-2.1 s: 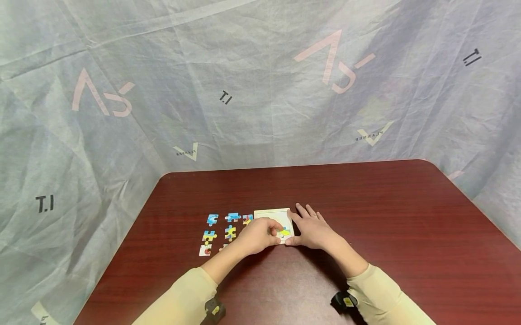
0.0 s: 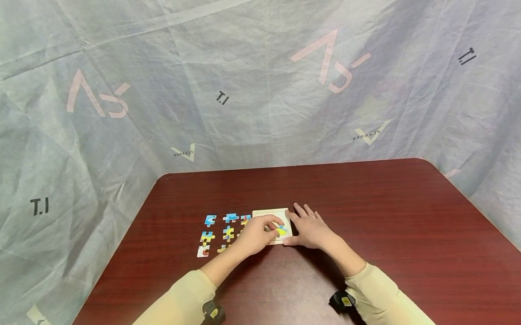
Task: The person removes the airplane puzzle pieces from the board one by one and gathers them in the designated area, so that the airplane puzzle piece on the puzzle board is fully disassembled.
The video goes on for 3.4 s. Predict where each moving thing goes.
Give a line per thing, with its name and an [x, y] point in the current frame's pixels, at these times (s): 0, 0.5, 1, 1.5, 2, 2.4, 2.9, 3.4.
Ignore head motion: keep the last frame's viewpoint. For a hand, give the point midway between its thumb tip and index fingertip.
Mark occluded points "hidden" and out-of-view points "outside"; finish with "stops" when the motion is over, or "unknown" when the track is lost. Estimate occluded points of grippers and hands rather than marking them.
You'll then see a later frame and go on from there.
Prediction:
yellow and blue puzzle piece: [282, 232] [276, 232] [269, 234] [264, 235] [258, 236] [253, 236] [247, 240] [246, 246]
left hand: [283, 229] [278, 228] [272, 230] [266, 231] [260, 232] [255, 232] [250, 234] [249, 241]

